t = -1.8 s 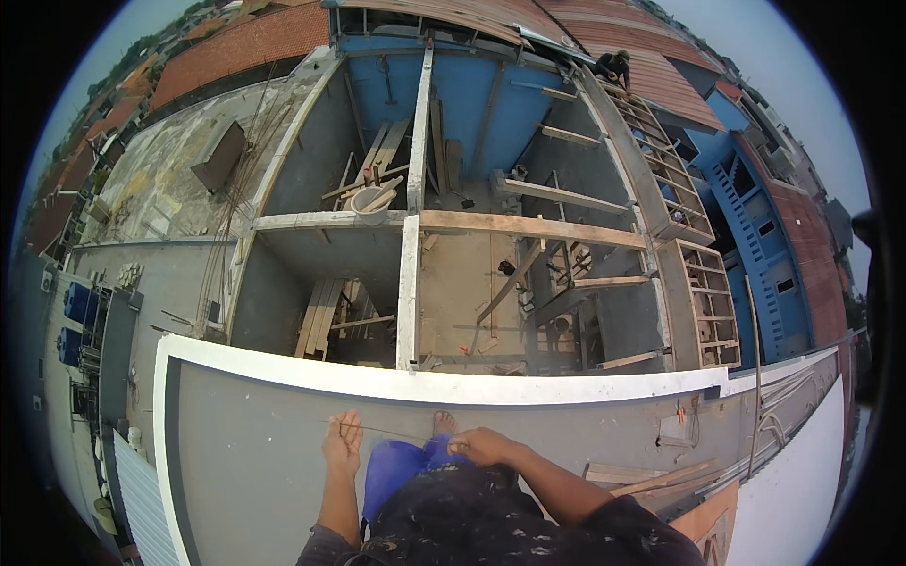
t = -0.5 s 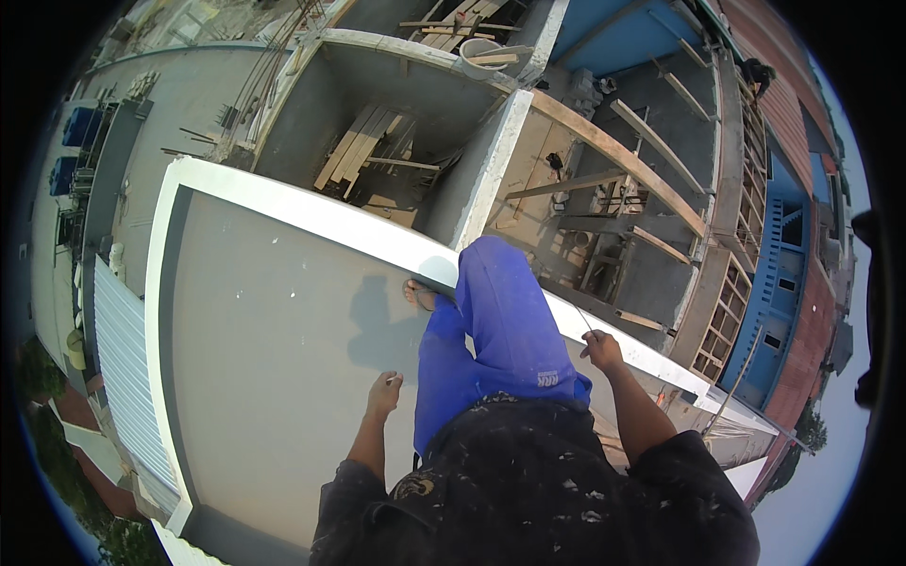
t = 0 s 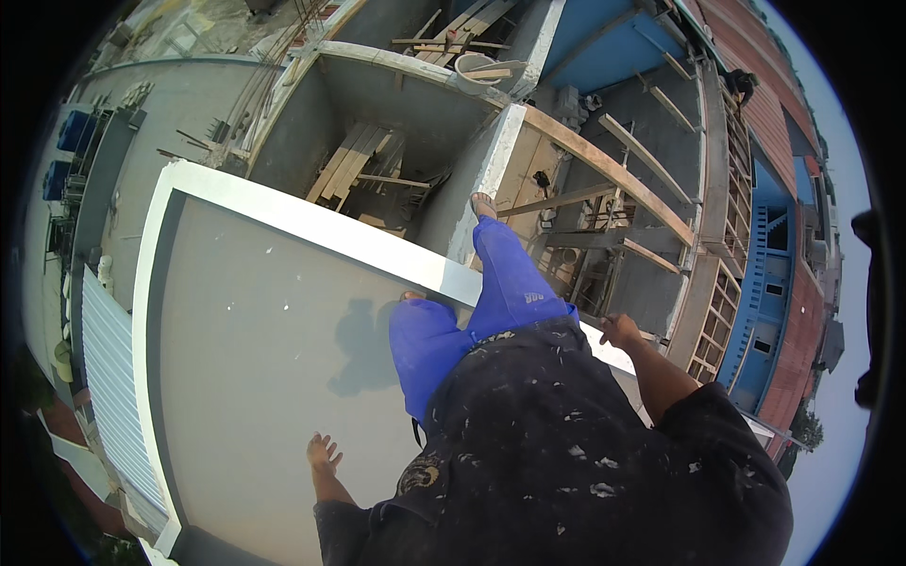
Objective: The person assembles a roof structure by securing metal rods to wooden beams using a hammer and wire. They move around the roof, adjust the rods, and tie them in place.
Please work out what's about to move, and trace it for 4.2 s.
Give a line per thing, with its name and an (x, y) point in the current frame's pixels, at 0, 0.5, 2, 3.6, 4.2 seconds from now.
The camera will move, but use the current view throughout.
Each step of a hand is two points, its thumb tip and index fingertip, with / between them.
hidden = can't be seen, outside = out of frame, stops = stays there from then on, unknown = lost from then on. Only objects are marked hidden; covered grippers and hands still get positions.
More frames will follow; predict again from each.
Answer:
left hand: (315, 432)/(317, 433) (250, 390)/(251, 391) (260, 110)/(247, 130) (411, 75)/(400, 96) (479, 231)/(476, 250)
right hand: (603, 319)/(603, 328) (604, 271)/(610, 280) (636, 271)/(630, 280) (668, 104)/(668, 113) (617, 41)/(620, 48)

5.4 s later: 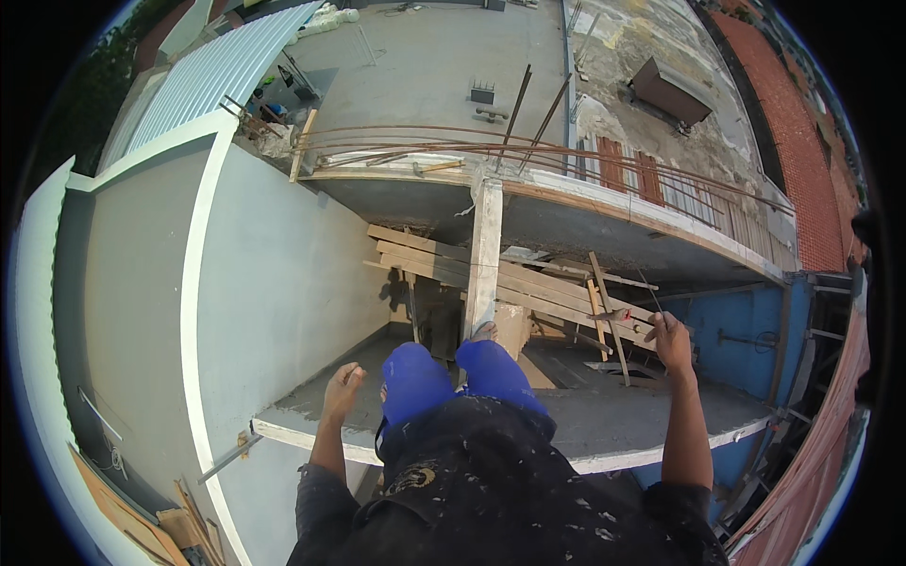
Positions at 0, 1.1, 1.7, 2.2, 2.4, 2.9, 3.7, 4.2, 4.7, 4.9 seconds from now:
thin tie wire: (653, 296) (511, 110) (492, 122) (402, 103) (382, 115) (383, 116) (381, 122) (404, 94) (412, 93) (416, 98)
left hand: (359, 372)/(358, 370) (505, 248)/(498, 249) (521, 200)/(523, 212) (472, 204)/(475, 209) (454, 205)/(455, 209) (429, 189)/(426, 192) (372, 151)/(374, 151) (395, 116)/(393, 116) (406, 177)/(392, 176) (412, 169)/(388, 167)
right hand: (659, 315)/(655, 325) (536, 117)/(546, 126) (526, 121)/(529, 125) (433, 112)/(439, 120) (409, 119)/(415, 126) (407, 117)/(412, 125) (402, 94)/(399, 89) (397, 101)/(393, 107) (406, 106)/(406, 109) (411, 123)/(412, 125)

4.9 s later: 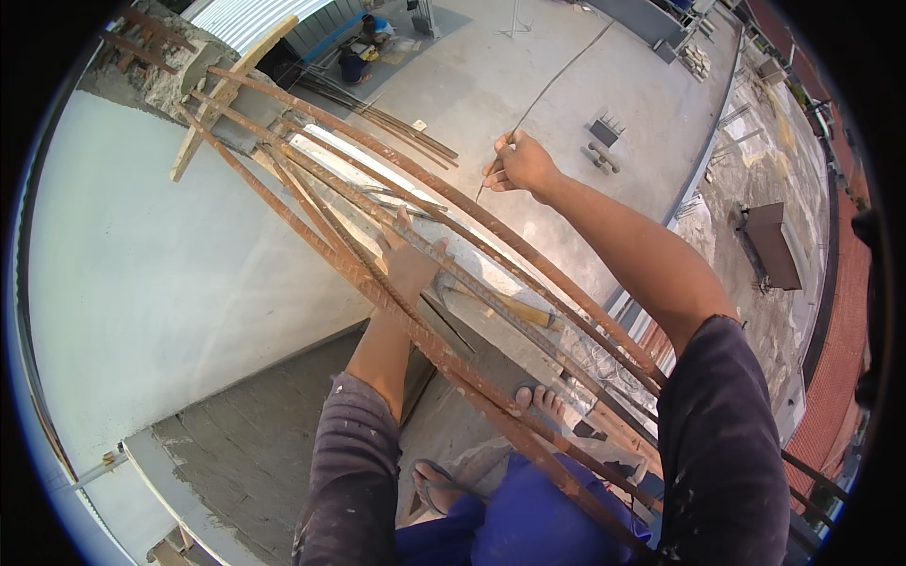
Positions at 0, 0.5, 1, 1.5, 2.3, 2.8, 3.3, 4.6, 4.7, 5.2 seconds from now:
thin tie wire: (545, 91) (500, 93) (505, 148) (501, 136) (474, 132) (475, 142) (479, 136) (377, 280) (382, 276) (389, 271)
left hand: (442, 244)/(396, 211) (444, 237)/(382, 197) (439, 241)/(376, 207) (436, 241)/(366, 206) (454, 236)/(390, 199) (388, 266)/(378, 258) (393, 257)/(402, 245) (349, 310)/(354, 299) stops
right hand: (496, 143)/(497, 148) (483, 155)/(488, 161) (451, 187)/(456, 187) (450, 183)/(453, 179) (438, 186)/(439, 196) (438, 186)/(446, 197) (455, 170)/(451, 175) (422, 214)/(420, 190) (420, 203)/(416, 185) (435, 159)/(446, 128)

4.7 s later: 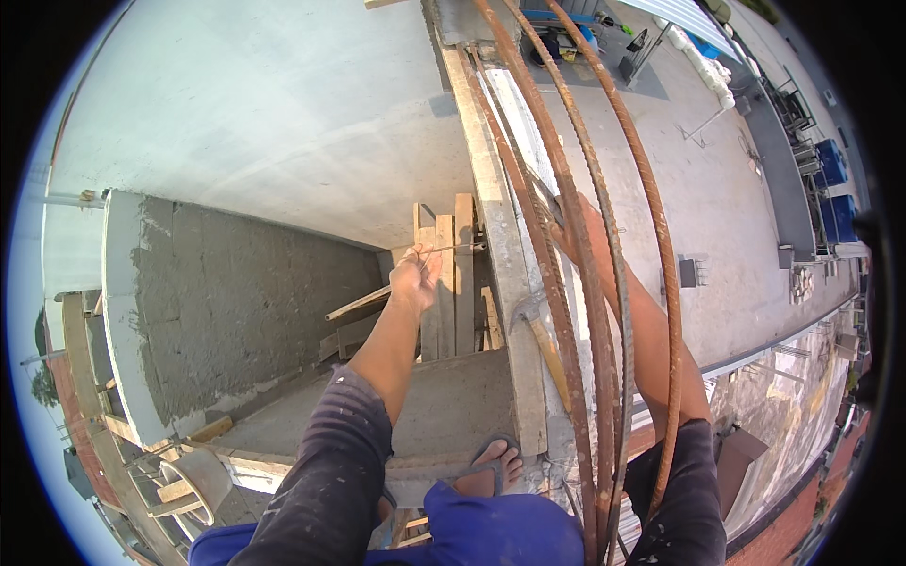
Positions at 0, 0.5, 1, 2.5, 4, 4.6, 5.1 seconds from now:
thin tie wire: (462, 246) (471, 247) (583, 227) hidden (468, 246) (485, 239) (519, 240)
left hand: (410, 249)/(421, 245) (408, 252)/(420, 248) (428, 253)/(440, 250) (473, 240)/(482, 241) (485, 252)/(488, 250) (481, 242)/(485, 244) (475, 239)/(477, 244)
right hand: (553, 222)/(562, 205) (594, 200)/(624, 186) (607, 214)/(598, 216) (596, 222)/(598, 212) (479, 245)/(472, 234) (502, 240)/(500, 224) (575, 239)/(568, 231)

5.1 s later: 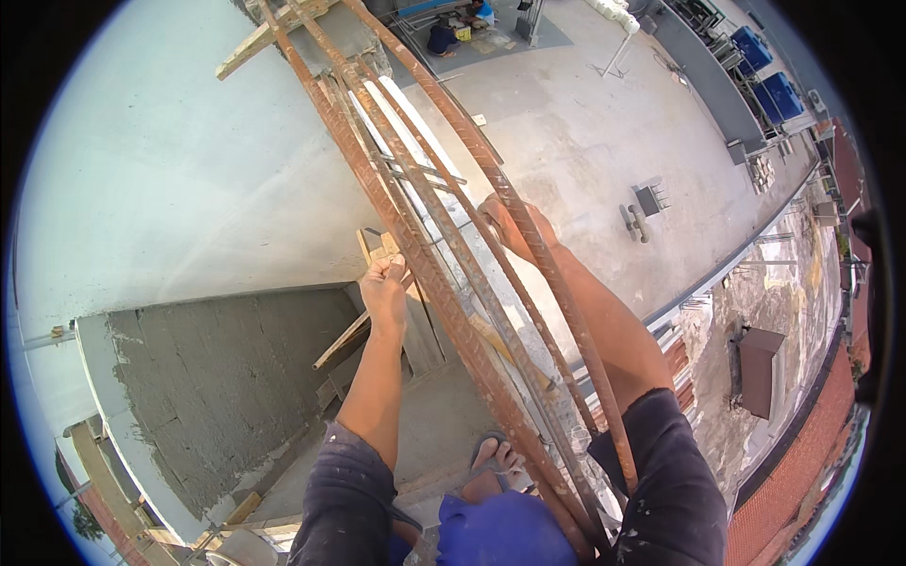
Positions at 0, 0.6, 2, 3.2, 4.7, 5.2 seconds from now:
thin tie wire: (439, 241) hidden (427, 243) hidden (365, 330) (383, 316)
metal pincer pliers: (420, 173) (420, 173) (420, 173) (563, 60) (364, 315) (361, 283)
left hand: (397, 256)/(401, 260) (401, 261)/(403, 259) (412, 251)/(402, 251) (434, 223)/(482, 193) (414, 239)/(429, 145) (414, 236)/(434, 154)
right hand: (494, 218)/(485, 213) (408, 256)/(393, 240) (446, 242)/(437, 217) (569, 101)/(577, 118) (348, 328)/(359, 317) (337, 286)/(357, 283)

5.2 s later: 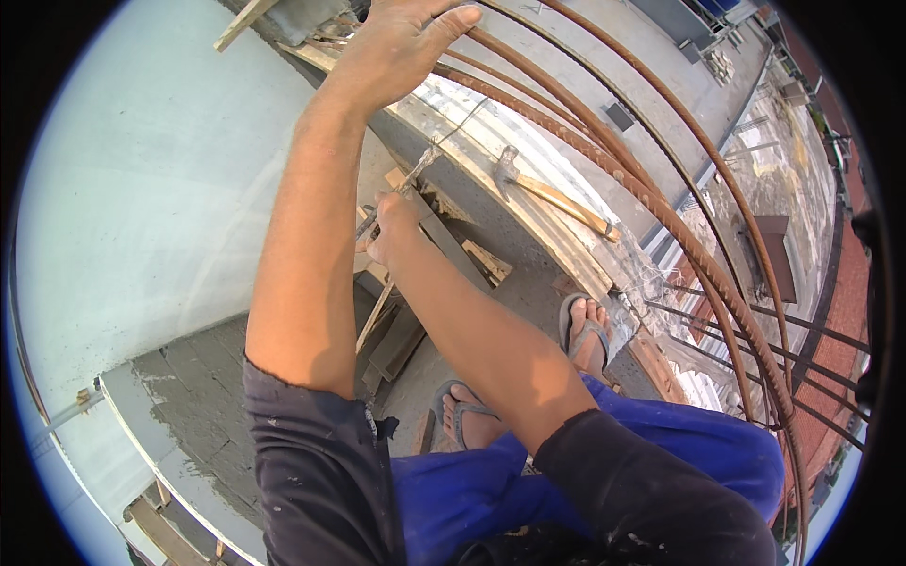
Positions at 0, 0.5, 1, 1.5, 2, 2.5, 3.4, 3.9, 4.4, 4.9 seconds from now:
metal pincer pliers: (398, 190) (401, 173) (403, 165) (404, 165) (426, 186) (423, 187) (420, 189) (445, 196) (422, 172) (412, 193)
left hand: (492, 11)/outside (493, 14)/outside (494, 15)/(480, 6) (484, 14)/(470, 10) (403, 156)/(393, 175) (430, 202)/(424, 216) (421, 230)/(413, 228) (469, 235)/(465, 240) (398, 241)/(391, 246) (416, 236)/(396, 231)
right hand: (376, 196)/(392, 198) (373, 177)/(372, 184) (374, 171)/(370, 174) (384, 169)/(373, 174) (428, 184)/(407, 200) (456, 250)/(459, 268) (414, 159)/(406, 183) (420, 162)/(427, 185) (408, 160)/(408, 183) (414, 170)/(405, 181)

